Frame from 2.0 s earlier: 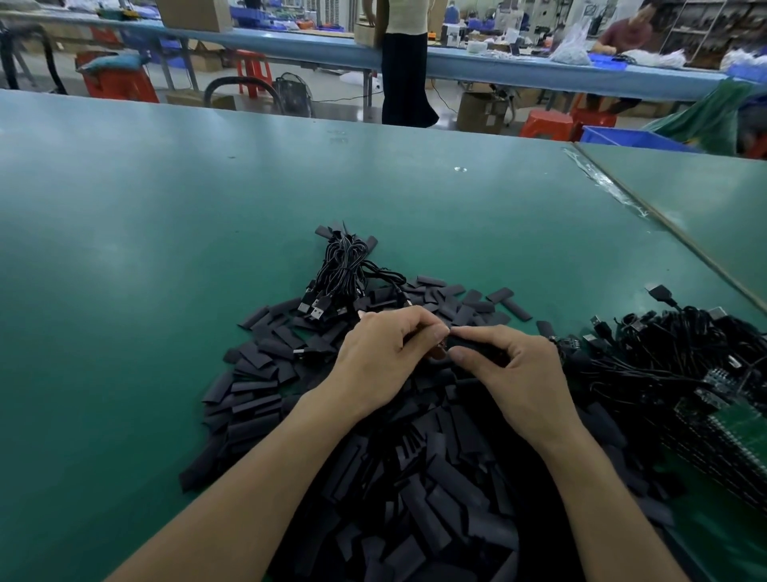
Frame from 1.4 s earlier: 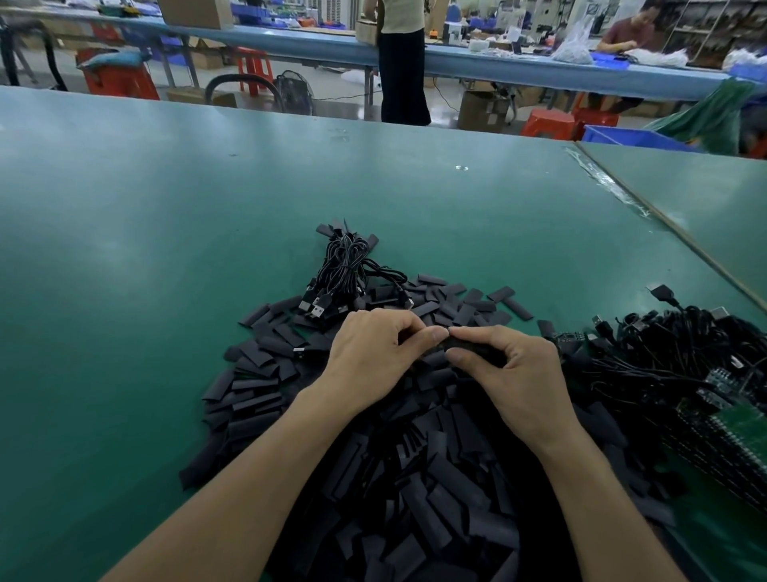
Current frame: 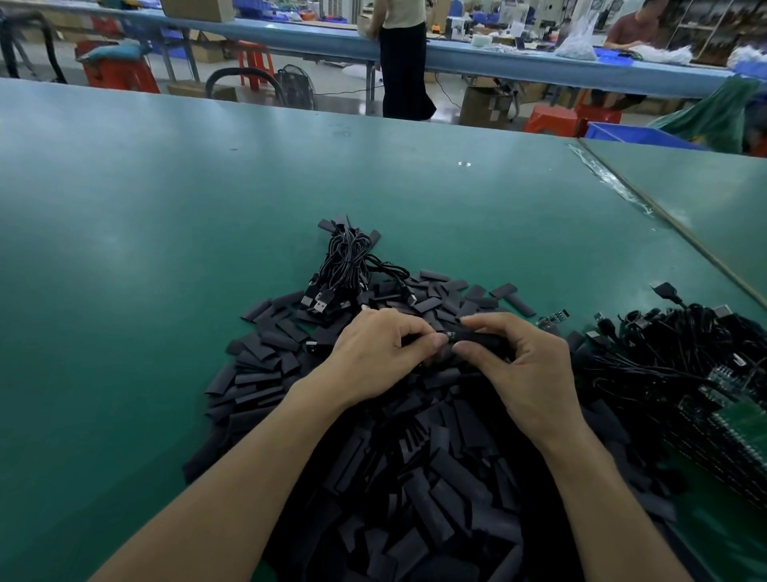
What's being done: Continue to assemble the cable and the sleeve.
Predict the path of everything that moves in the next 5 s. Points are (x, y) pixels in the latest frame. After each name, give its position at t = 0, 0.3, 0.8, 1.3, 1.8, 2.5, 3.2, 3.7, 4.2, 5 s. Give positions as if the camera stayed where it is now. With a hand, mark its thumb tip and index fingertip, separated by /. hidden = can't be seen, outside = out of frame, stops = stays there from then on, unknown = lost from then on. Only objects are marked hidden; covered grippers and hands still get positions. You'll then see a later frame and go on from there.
flat black sleeve: (482, 342) (483, 346) (482, 345) (480, 346) (482, 347) (481, 346) (484, 345) (480, 348) (472, 321) (469, 321)
right hand: (452, 349)/(459, 321) (451, 349)/(460, 331) (452, 349)/(458, 330) (450, 354)/(456, 333) (452, 348)/(458, 336) (454, 348)/(458, 337) (456, 349)/(462, 331) (451, 351)/(455, 335) (471, 325)/(492, 306) (476, 322)/(486, 313)

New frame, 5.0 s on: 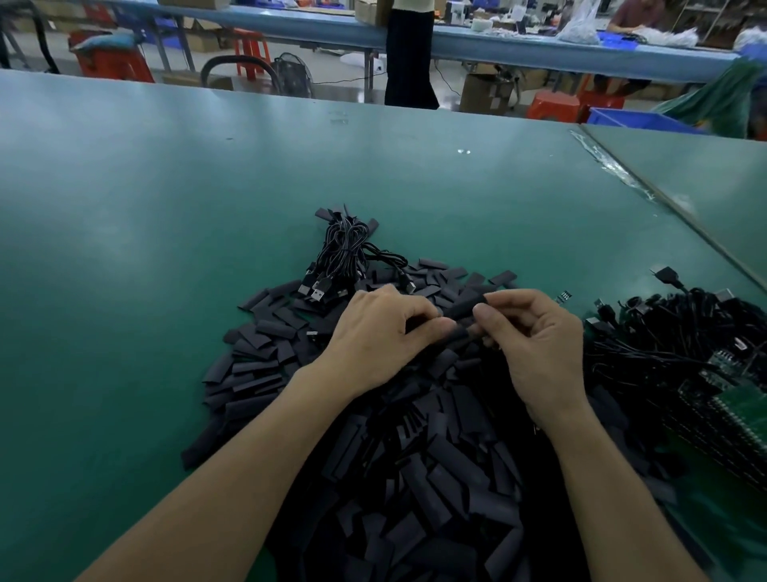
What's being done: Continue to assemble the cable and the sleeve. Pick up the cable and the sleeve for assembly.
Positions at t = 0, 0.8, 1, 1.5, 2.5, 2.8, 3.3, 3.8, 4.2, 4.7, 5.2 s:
coiled black USB cable: (364, 324) (332, 245) (338, 243) (336, 225) (294, 251) stops
flat black sleeve: (466, 306) (369, 193) (369, 191) (347, 199) (302, 214) stops
coiled black USB cable: hidden (543, 349) (548, 346) (543, 323) (383, 308) (370, 320) stops
flat black sleeve: hidden hidden hidden hidden (470, 332) (495, 318) (483, 311) (483, 316) (482, 316) (482, 317) (473, 326)
left hand: (453, 320)/(441, 327) (349, 201)/(347, 211) (365, 205)/(357, 200) (364, 211)/(353, 196) (432, 282)/(411, 296) (425, 291)/(421, 311) (422, 294)/(432, 294) (427, 289)/(433, 291) (428, 292)/(431, 307) (429, 294)/(433, 313) (427, 297)/(431, 306)
right hand: (474, 309)/(484, 299) (529, 325)/(538, 311) (548, 320)/(550, 302) (536, 272)/(540, 255) (443, 332)/(451, 319) (470, 307)/(477, 311) (462, 318)/(469, 296) (464, 320)/(466, 303) (460, 320)/(467, 301) (460, 320)/(464, 298) (451, 331)/(454, 309)

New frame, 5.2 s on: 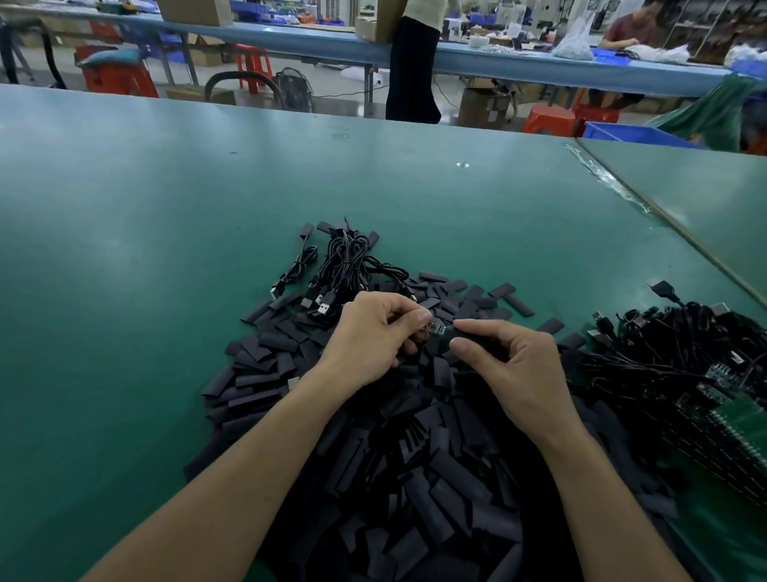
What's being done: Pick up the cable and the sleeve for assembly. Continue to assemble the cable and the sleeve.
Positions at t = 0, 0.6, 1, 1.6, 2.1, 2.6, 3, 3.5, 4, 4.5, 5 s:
coiled black USB cable: (374, 335) (379, 337) (385, 334) (386, 336) (387, 339) (386, 338) (386, 341) (414, 328) (355, 251) hidden hidden
flat black sleeve: (473, 340) (472, 342) (484, 337) (479, 340) (478, 342) (462, 321) (456, 320) (483, 309) (361, 223) hidden hidden
left hand: (428, 310)/(432, 319) (437, 317)/(441, 329) (443, 334)/(438, 331) (435, 337)/(435, 339) (441, 341)/(436, 348) (440, 332)/(434, 343) (439, 331)/(434, 342) (439, 346)/(430, 321) (355, 241)/(354, 242) (409, 299)/(410, 287) (410, 332)/(410, 321)
right hand: (452, 344)/(455, 322) (448, 344)/(451, 322) (460, 337)/(460, 325) (452, 342)/(454, 326) (451, 342)/(451, 330) (464, 325)/(482, 310) (451, 336)/(465, 304) (498, 311)/(503, 306) (463, 333)/(461, 325) (495, 322)/(480, 319) (663, 416)/(629, 367)

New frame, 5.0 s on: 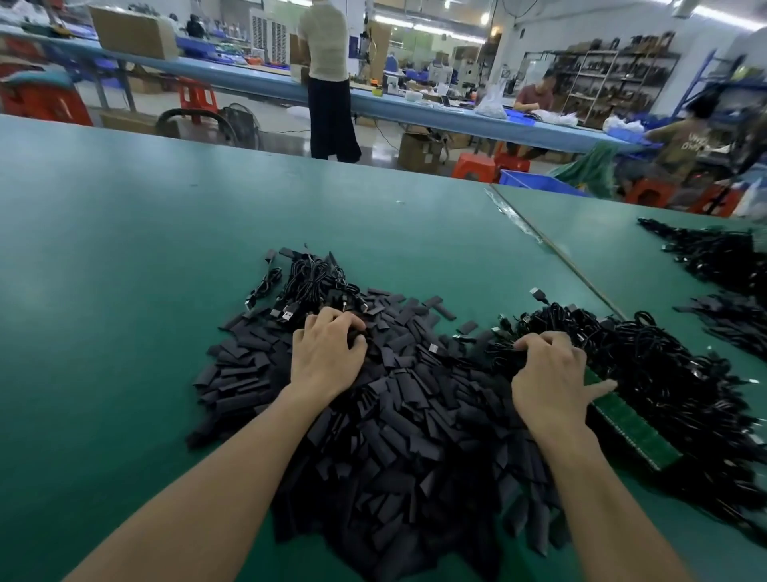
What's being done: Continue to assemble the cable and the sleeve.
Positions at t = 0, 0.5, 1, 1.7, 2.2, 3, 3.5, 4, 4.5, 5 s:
coiled black USB cable: hidden hidden hidden (436, 332) (429, 339) (351, 258) (350, 324) (341, 326) (348, 328) (342, 334)
green circuit board strip with black cables: (629, 420) (636, 410) (514, 334) (481, 353) (479, 354) (535, 347) (513, 328) stops
left hand: (361, 332)/(361, 325) (357, 332)/(360, 328) (359, 331)/(360, 326) (448, 318)/(440, 309) (439, 314)/(434, 320) (368, 221)/(369, 233) (378, 308)/(382, 295) (362, 313)/(366, 310) (372, 312)/(372, 309) (364, 315)/(372, 315)
right hand: (535, 378)/(515, 348) (571, 368)/(555, 341) (514, 249)/(500, 216) (449, 309)/(437, 291) (440, 313)/(440, 301) (513, 310)/(496, 287) (396, 334)/(388, 329) (383, 340)/(389, 335) (415, 315)/(420, 321) (384, 346)/(387, 329)

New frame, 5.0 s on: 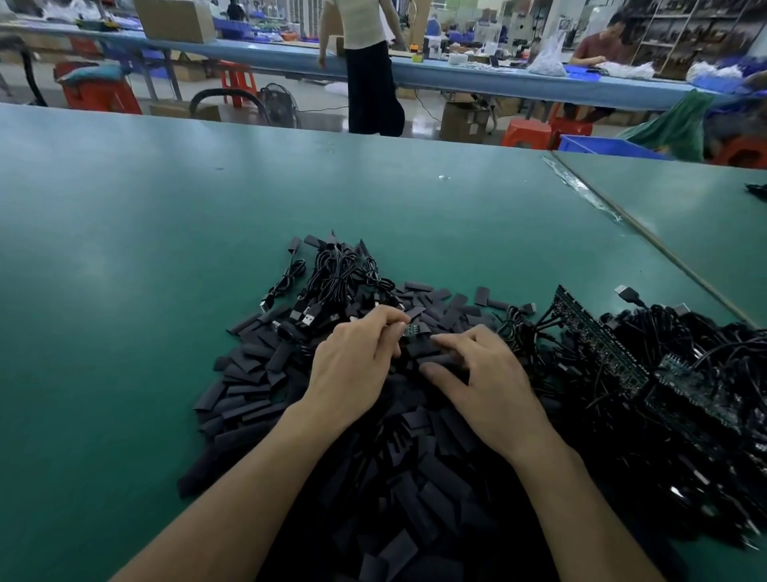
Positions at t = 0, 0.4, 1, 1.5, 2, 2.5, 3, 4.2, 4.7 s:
flat black sleeve: hidden (444, 366) (466, 340) (459, 336) (462, 337) (464, 341) (468, 343) (461, 348) (463, 347)
left hand: (399, 320)/(409, 320) (397, 320)/(397, 319) (405, 316)/(412, 306) (409, 328)/(418, 312) (410, 328)/(417, 315) (412, 322)/(422, 319) (417, 326)/(427, 327) (411, 323)/(426, 332) (414, 325)/(430, 334)
right hand: (424, 360)/(429, 336) (415, 366)/(426, 356) (455, 328)/(444, 330) (448, 334)/(450, 287) (455, 336)/(443, 320) (440, 345)/(442, 319) (445, 345)/(448, 320) (434, 347)/(439, 326) (434, 344)/(441, 326)

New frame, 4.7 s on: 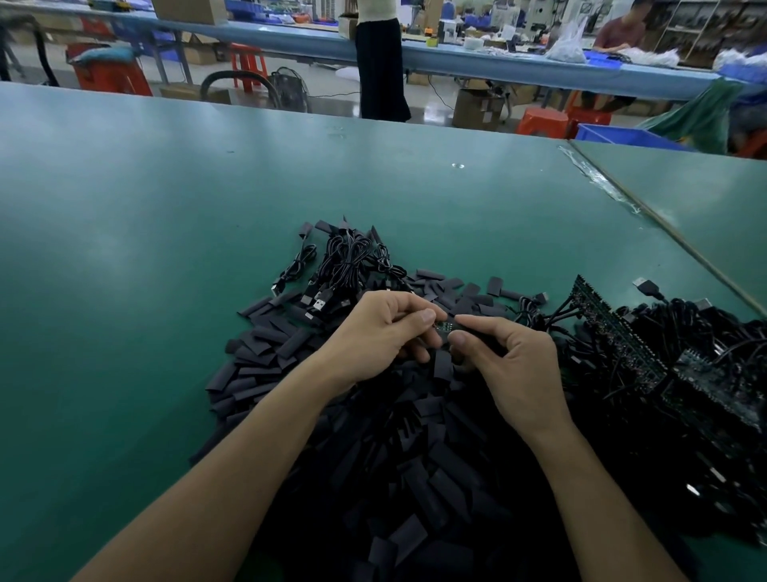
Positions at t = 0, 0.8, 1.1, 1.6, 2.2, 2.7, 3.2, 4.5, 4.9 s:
flat black sleeve: (478, 336) (479, 337) (483, 338) (479, 341) (475, 333) (481, 342) (479, 343) (463, 325) (456, 316)
left hand: (428, 313)/(444, 322) (445, 331)/(434, 323) (436, 330)/(435, 329) (440, 337)/(435, 344) (441, 333)/(433, 344) (441, 337)/(429, 350) (441, 342)/(430, 353) (440, 332)/(434, 351) (440, 331)/(439, 346)
right hand: (448, 332)/(456, 314) (454, 335)/(456, 315) (456, 333)/(456, 320) (450, 341)/(455, 327) (448, 343)/(457, 317) (452, 340)/(456, 328) (451, 338)/(452, 332) (465, 323)/(483, 303) (453, 332)/(471, 295)

